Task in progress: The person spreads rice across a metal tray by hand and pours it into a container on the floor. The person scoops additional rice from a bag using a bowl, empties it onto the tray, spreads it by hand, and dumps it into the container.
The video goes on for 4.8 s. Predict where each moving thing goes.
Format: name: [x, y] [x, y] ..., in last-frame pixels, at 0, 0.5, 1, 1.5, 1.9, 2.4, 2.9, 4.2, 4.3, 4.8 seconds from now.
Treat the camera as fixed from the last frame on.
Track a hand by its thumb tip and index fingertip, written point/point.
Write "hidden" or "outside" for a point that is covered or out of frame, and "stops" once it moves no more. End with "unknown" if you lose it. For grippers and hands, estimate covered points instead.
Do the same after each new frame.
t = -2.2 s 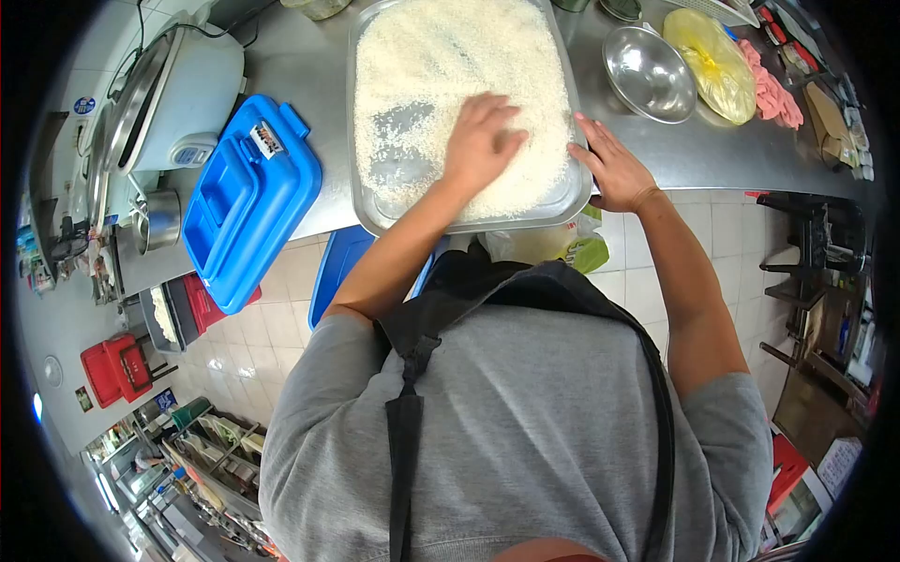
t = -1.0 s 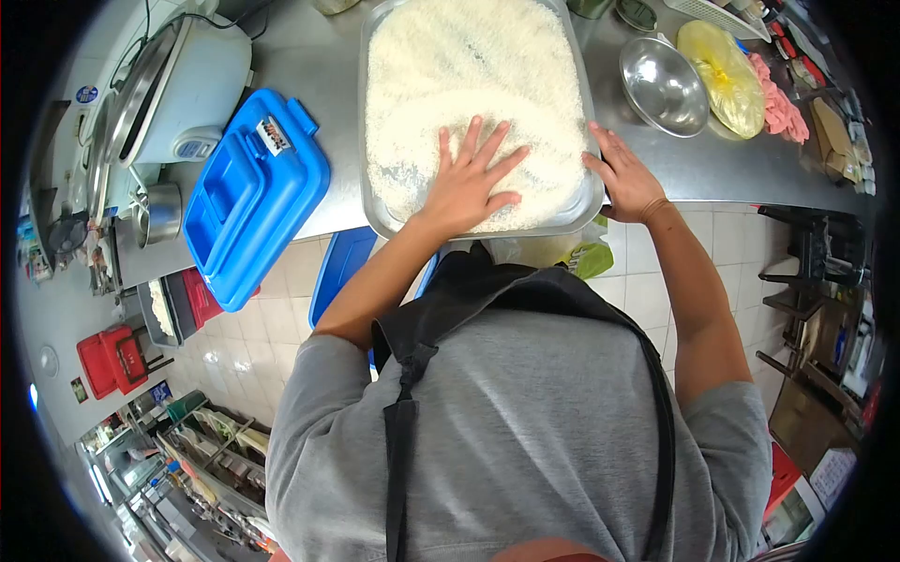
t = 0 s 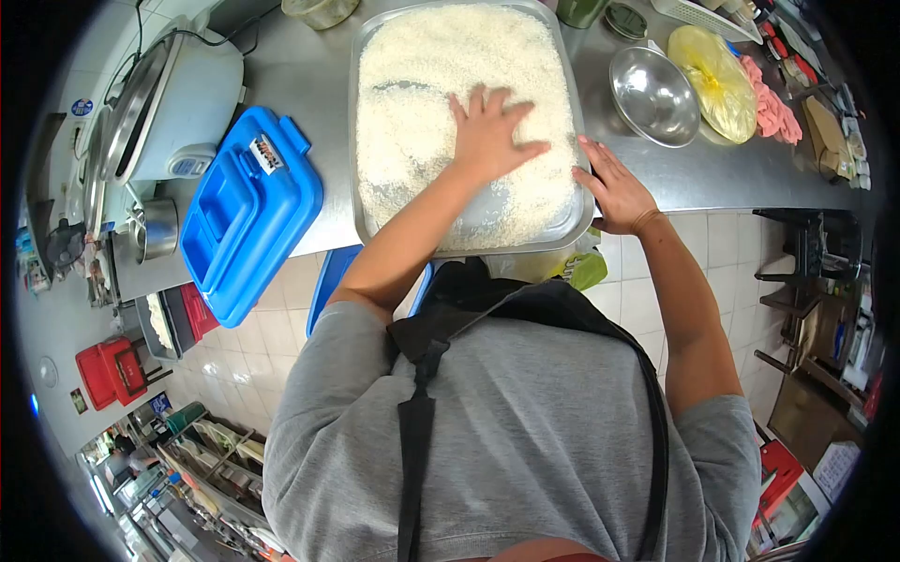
rectangular metal tray: [469, 127] [468, 126] [467, 126] [466, 128] [471, 122] [470, 115] [479, 128] [441, 329] [442, 331] [440, 354]
left hand: [543, 147]/[524, 103] [453, 194]/[451, 161] [513, 84]/[509, 55] [531, 74]/[521, 45] [473, 194]/[470, 158] [362, 226]/[352, 208] [387, 271]/[378, 257] [465, 461]/[450, 444] [464, 453]/[452, 438] [457, 455]/[448, 440]

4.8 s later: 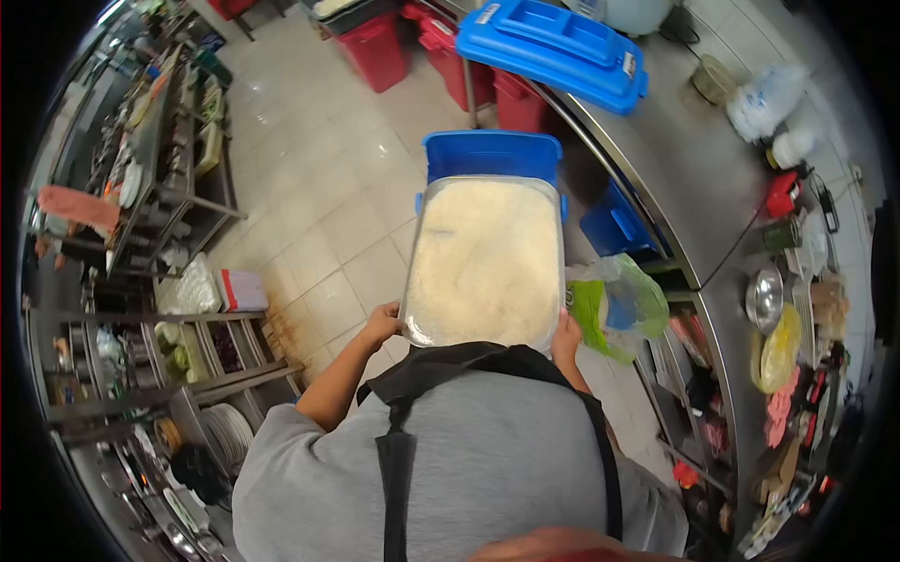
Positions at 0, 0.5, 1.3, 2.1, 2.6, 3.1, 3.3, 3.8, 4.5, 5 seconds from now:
rectangular metal tray: [487, 264] [492, 215] [497, 214] [529, 240] [659, 209] [718, 195] stops
stainless steel bowl: [765, 299] [765, 299] [765, 299] [765, 299] [765, 299] [765, 299] [765, 299] [765, 299] [767, 303] [640, 310]
left hand: [407, 327]/[418, 310] [417, 230]/[423, 233] [420, 190]/[420, 200] [431, 308]/[437, 290] [580, 182]/[581, 171] [395, 328]/[389, 323] [382, 307]/[380, 305] [536, 274]/[544, 267] [755, 314]/[747, 322] [624, 302]/[623, 292]
right hand: [563, 309]/[556, 314] [566, 220]/[563, 236] [566, 205]/[566, 213] [584, 331]/[583, 336] [688, 307]/[687, 306] [666, 342]/[677, 334] [699, 333]/[713, 327] [706, 342]/[725, 309] [703, 345]/[717, 324] [709, 343]/[728, 307]

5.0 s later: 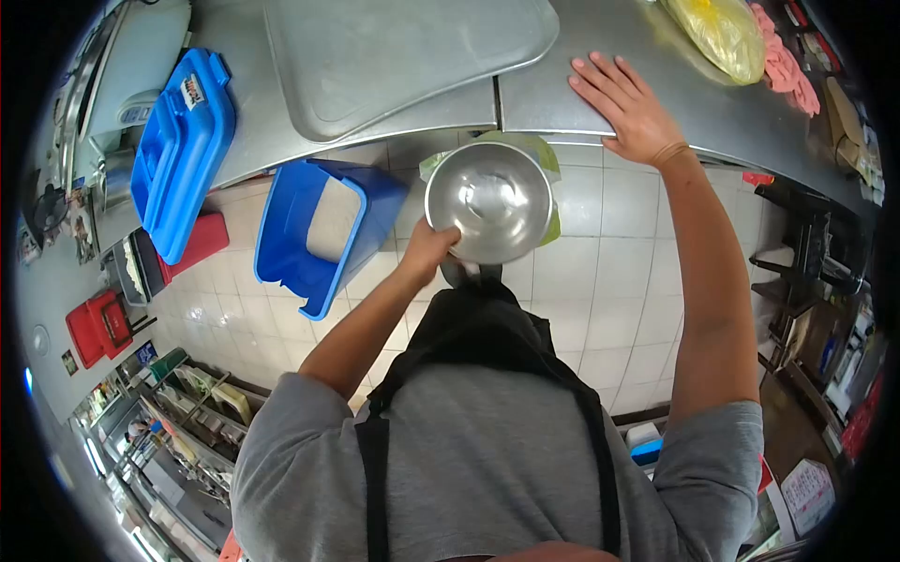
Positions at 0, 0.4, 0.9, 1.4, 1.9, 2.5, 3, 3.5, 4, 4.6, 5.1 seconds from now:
stainless steel bowl: [488, 202] [486, 178] [493, 182] [498, 186] [502, 189] [484, 180] [479, 199] [447, 222] [320, 67] outside outside
left hand: [459, 229]/[455, 208] [491, 176]/[506, 160] [504, 178]/[521, 177] [496, 173]/[497, 165] [469, 190]/[469, 179] [457, 192]/[456, 180] [457, 224]/[457, 210] [420, 256]/[415, 228] [288, 124]/[295, 102] outside outside
right hand: [610, 133]/[571, 78] [610, 131]/[570, 78] [588, 124]/[575, 78] [605, 118]/[588, 79] [591, 128]/[577, 76] [612, 142]/[577, 82] [608, 132]/[575, 84] [611, 137]/[570, 83] stops

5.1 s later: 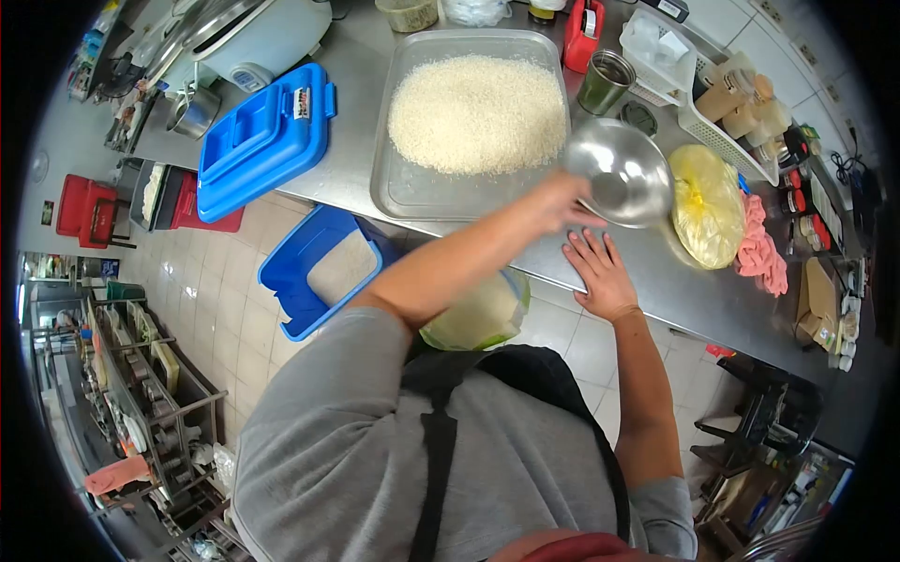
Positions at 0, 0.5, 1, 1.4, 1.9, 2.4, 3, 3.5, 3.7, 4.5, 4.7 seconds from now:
rectangular metal tray: [475, 126] [475, 126] [470, 141] [465, 158] stops
stainless steel bowl: [617, 173] [653, 219] stops
left hand: [592, 189]/[595, 182] [555, 221]/[560, 197] [414, 238]/[434, 230] [416, 241]/[432, 234] [485, 129]/[495, 107] [542, 154]/[556, 129] [459, 93]/[460, 73] [507, 128]/[512, 104] [460, 129]/[464, 108] [459, 207]/[469, 184] [431, 207]/[433, 173]
right hand: [580, 293]/[567, 249] [579, 294]/[566, 247] [565, 288]/[570, 236] [545, 281]/[533, 234] [546, 284]/[545, 240] stops

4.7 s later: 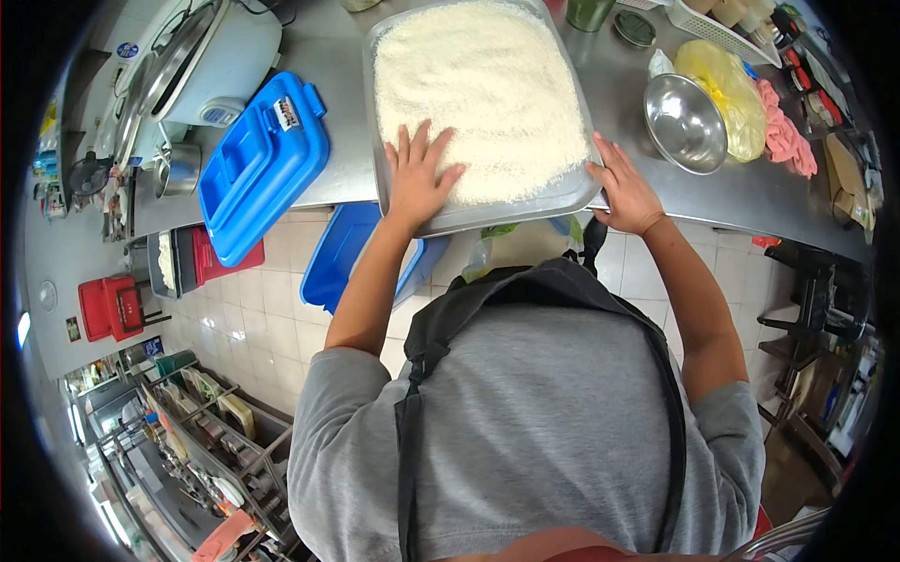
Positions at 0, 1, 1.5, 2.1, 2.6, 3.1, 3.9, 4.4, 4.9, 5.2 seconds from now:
left hand: [463, 169]/[453, 134] [495, 127]/[492, 101] [464, 184]/[441, 144] [553, 134]/[561, 105] [472, 131]/[452, 104] [505, 184]/[516, 153] [450, 65]/[424, 47] [519, 40]/[514, 19] [454, 59]/[435, 44] [511, 100]/[507, 76]

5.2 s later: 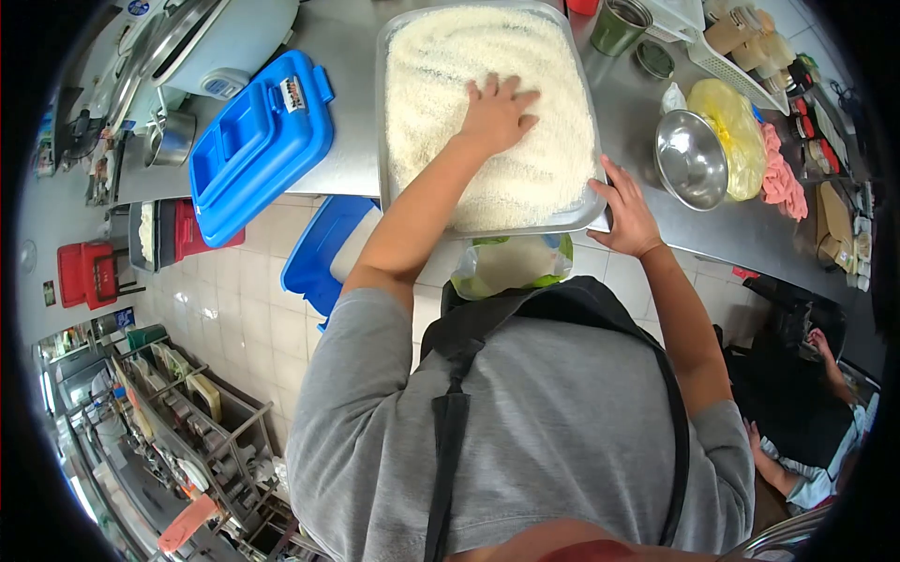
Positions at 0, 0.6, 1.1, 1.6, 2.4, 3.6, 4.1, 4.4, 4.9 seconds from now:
rectangular metal tray: [489, 118] [494, 134] [481, 230] [401, 333] [341, 298] [356, 298] [462, 179] [476, 172] [476, 172]
stainless steel bowl: [690, 159] [690, 159] [690, 159] [690, 159] [690, 159] [690, 159] [690, 159] [690, 159] [573, 289]
left hand: [527, 113]/[526, 89] [387, 183]/[371, 167] [403, 308]/[396, 286] [416, 425]/[405, 409] [316, 345]/[324, 343] [397, 388]/[391, 381] [357, 251]/[365, 239] [414, 275]/[418, 271] [553, 307]/[546, 286]
right hand: [595, 232]/[593, 183] [589, 234]/[599, 179] [599, 290]/[590, 261] [511, 302]/[507, 301] [386, 238]/[392, 253] [463, 315]/[463, 283] [567, 222]/[579, 197] [658, 213]/[671, 191] [592, 339]/[582, 333]

